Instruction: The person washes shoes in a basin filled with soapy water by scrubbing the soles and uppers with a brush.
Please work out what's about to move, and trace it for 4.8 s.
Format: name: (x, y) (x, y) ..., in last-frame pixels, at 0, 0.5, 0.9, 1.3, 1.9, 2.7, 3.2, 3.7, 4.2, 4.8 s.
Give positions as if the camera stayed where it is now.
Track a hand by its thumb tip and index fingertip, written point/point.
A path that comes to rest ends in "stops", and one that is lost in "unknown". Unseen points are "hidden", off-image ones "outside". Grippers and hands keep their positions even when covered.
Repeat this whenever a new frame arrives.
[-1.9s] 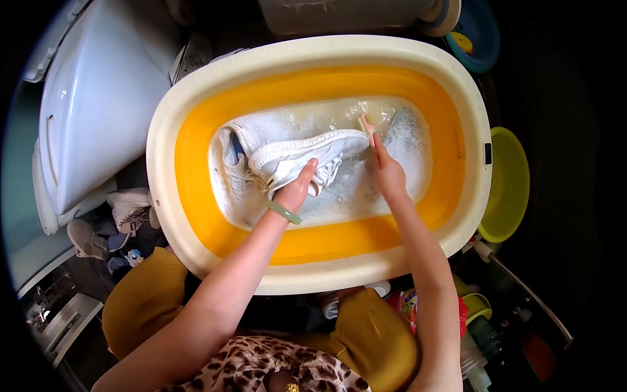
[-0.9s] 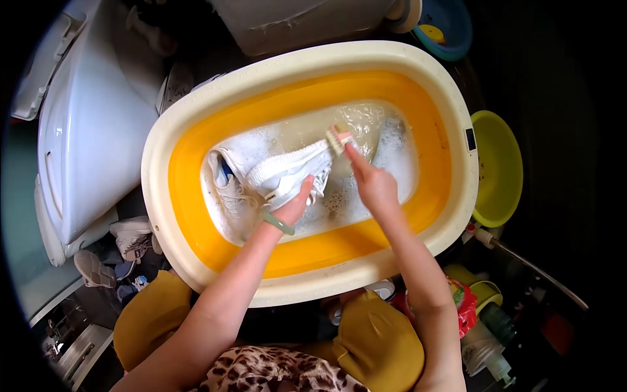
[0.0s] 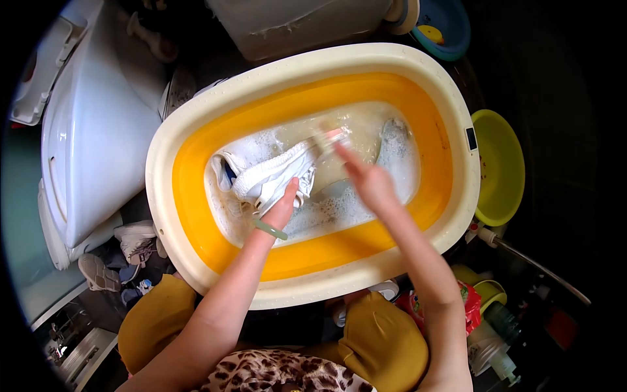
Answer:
white sneaker with grey sole: (278, 174) (291, 168) (292, 168) (312, 159) (312, 156) (309, 162) (302, 158) (301, 164) (320, 177) (313, 167)
pink scrub brush: (333, 139) (287, 165) (284, 168) (351, 132) (359, 132) (317, 158) (303, 190) (346, 154) (317, 162) (297, 202)
left hand: (287, 162)/(288, 152) (291, 163)/(290, 152) (292, 163)/(289, 152) (276, 141)/(295, 137) (305, 145)/(306, 139) (283, 134)/(288, 133) (274, 147)/(279, 145) (300, 182)/(290, 165) (296, 151)/(306, 146) (271, 145)/(293, 150)
right hand: (340, 155)/(331, 135) (308, 180)/(291, 157) (304, 185)/(289, 165) (352, 141)/(352, 124) (361, 144)/(360, 122) (325, 172)/(318, 152) (323, 193)/(308, 172) (358, 163)/(345, 145) (326, 170)/(324, 145) (319, 207)/(308, 184)

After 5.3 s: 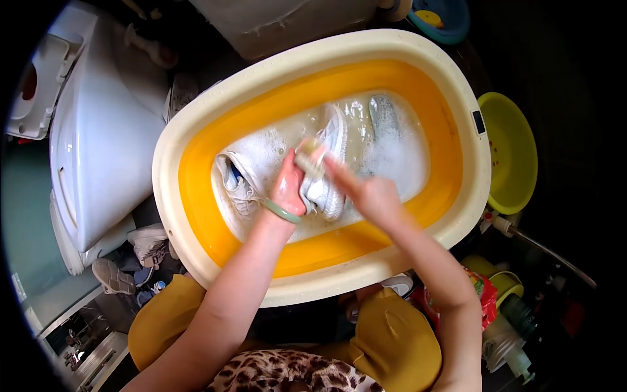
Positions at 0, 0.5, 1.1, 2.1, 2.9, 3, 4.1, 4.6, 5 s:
white sneaker with grey sole: (325, 171) (329, 176) (320, 168) (309, 148) (304, 163) (298, 162) (305, 167) (307, 188) (295, 178)
pink scrub brush: (312, 158) (334, 123) (365, 122) (327, 153) (357, 144) (328, 156) (345, 120) (307, 159) (309, 202)
left hand: (283, 130)/(306, 135) (290, 130)/(322, 129) (308, 151)/(321, 143) (306, 130)/(319, 125) (297, 154)/(309, 149) (298, 152)/(310, 147) (289, 151)/(300, 147) (287, 166)/(297, 165) (276, 168)/(285, 169)
right hand: (328, 177)/(318, 153) (344, 133)/(339, 110) (369, 134)/(364, 112) (344, 163)/(335, 142) (356, 148)/(354, 125) (335, 166)/(331, 141) (347, 130)/(341, 113) (324, 167)/(313, 149) (331, 208)/(314, 193)

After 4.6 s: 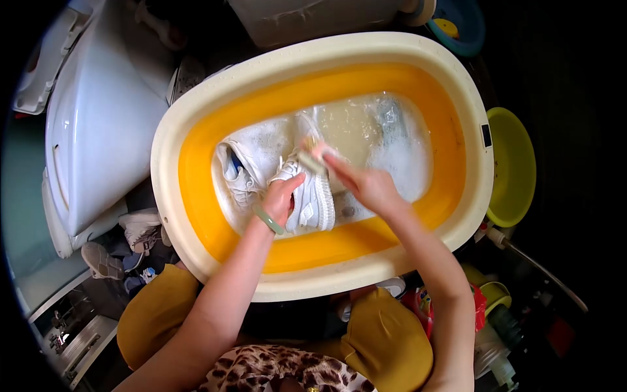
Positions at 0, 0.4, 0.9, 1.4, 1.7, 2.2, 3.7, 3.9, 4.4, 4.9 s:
white sneaker with grey sole: (311, 184) (298, 173) (301, 180) (301, 182) (303, 171) (315, 168) (322, 167) (329, 167) (333, 171) (335, 175)
pink scrub brush: (313, 155) (312, 198) (349, 146) (311, 131) (316, 189) (347, 171) (297, 146) (322, 161) (321, 154) (357, 143)
left hand: (292, 160)/(301, 160) (280, 162)/(288, 163) (285, 168)/(292, 171) (286, 168)/(291, 162) (289, 173)/(291, 157) (283, 143)/(295, 137) (296, 139)/(303, 134) (313, 151)/(314, 140) (316, 152)/(313, 135) (307, 157)/(308, 140)
right hand: (330, 164)/(321, 145) (332, 207)/(318, 190) (354, 156)/(345, 134) (324, 138)/(316, 119) (333, 195)/(320, 179) (359, 163)/(350, 147) (309, 153)/(300, 137) (336, 172)/(323, 152) (334, 166)/(324, 148) (361, 147)/(358, 132)

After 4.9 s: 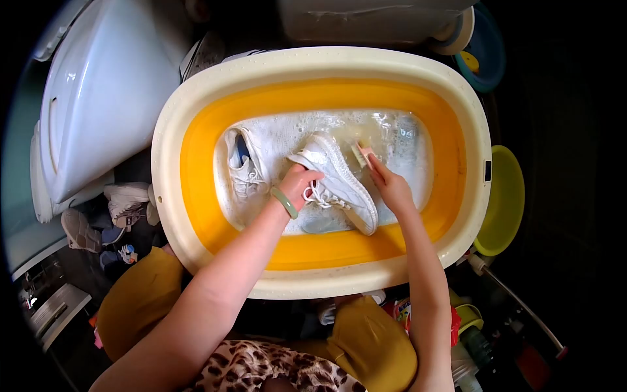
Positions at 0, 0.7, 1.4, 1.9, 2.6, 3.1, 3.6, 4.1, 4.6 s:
white sneaker with grey sole: (337, 182) (331, 183) (300, 163) (305, 157) (309, 139) (331, 152) (325, 153) stops
pink scrub brush: (362, 155) (351, 187) (374, 155) (392, 146) (369, 131) (329, 173) (327, 166) (344, 143) (357, 133)
left hand: (314, 159)/(316, 142) (298, 136)/(310, 138) (304, 144)/(309, 141) (296, 139)/(304, 136) (337, 140)/(330, 126) (314, 126)/(325, 130) (305, 127)/(320, 129) stops
right hand: (366, 159)/(365, 144) (362, 195)/(356, 179) (373, 171)/(379, 148) (386, 156)/(394, 138) (373, 135)/(376, 117) (324, 195)/(321, 166) (330, 188)/(324, 163) (354, 156)/(347, 132) (358, 145)/(356, 122)

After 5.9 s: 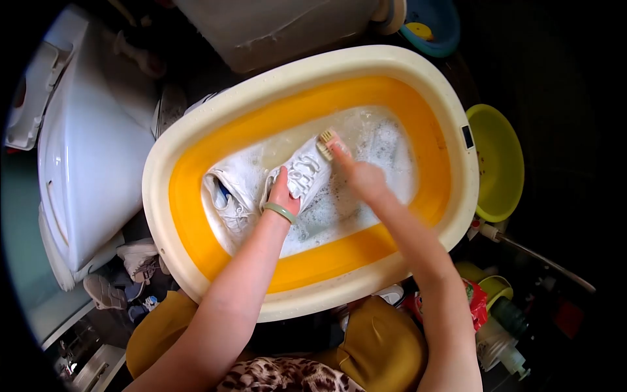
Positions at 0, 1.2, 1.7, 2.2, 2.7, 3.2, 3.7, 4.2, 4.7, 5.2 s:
white sneaker with grey sole: (301, 173) (298, 154) (311, 157) (300, 151) (324, 180) (324, 175) (314, 153) (315, 151) (302, 131) (298, 155)
pink scrub brush: (330, 145) (379, 147) (388, 146) (387, 147) (391, 144) (390, 146) (397, 143) (408, 147) (414, 157) (397, 159)
left hand: (274, 150)/(290, 147) (281, 131)/(294, 127) (300, 165)/(298, 150) (288, 132)/(273, 119) (307, 194)/(297, 176) (313, 181)/(300, 142) (303, 159)/(286, 120) (305, 153)/(293, 114) (296, 148)/(269, 101) (291, 166)/(274, 131)
right hand: (341, 156)/(327, 131) (376, 159)/(379, 140) (384, 154)/(388, 134) (384, 156)/(388, 135) (387, 154)/(392, 133) (384, 157)/(389, 135) (390, 155)/(396, 133) (402, 157)/(408, 136) (409, 165)/(415, 145) (392, 171)/(396, 149)

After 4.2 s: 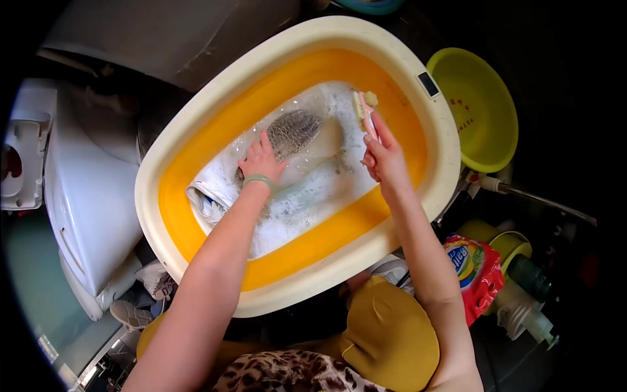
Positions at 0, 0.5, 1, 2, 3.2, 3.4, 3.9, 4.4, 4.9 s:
white sneaker with grey sole: (283, 140) (249, 126) (271, 148) (267, 162) (268, 158) (271, 157) (230, 153) (271, 161) (241, 171)
pink scrub brush: (365, 112) (377, 120) (359, 127) (363, 125) (361, 129) (362, 128) (365, 124) (358, 126) (366, 122)
left hand: (274, 145)/(253, 112) (249, 143)/(210, 110) (267, 160)/(242, 132) (273, 170)/(238, 153) (272, 168)/(238, 144) (272, 166)/(239, 140) (244, 167)/(193, 136) (276, 174)/(242, 150) (247, 181)/(201, 146)
right hand: (358, 123)/(365, 101) (370, 129)/(376, 107) (355, 140)/(358, 118) (360, 133)/(363, 114) (357, 140)/(358, 118) (355, 138)/(357, 115) (356, 134)/(360, 110) (353, 137)/(355, 114) (360, 131)/(364, 107)

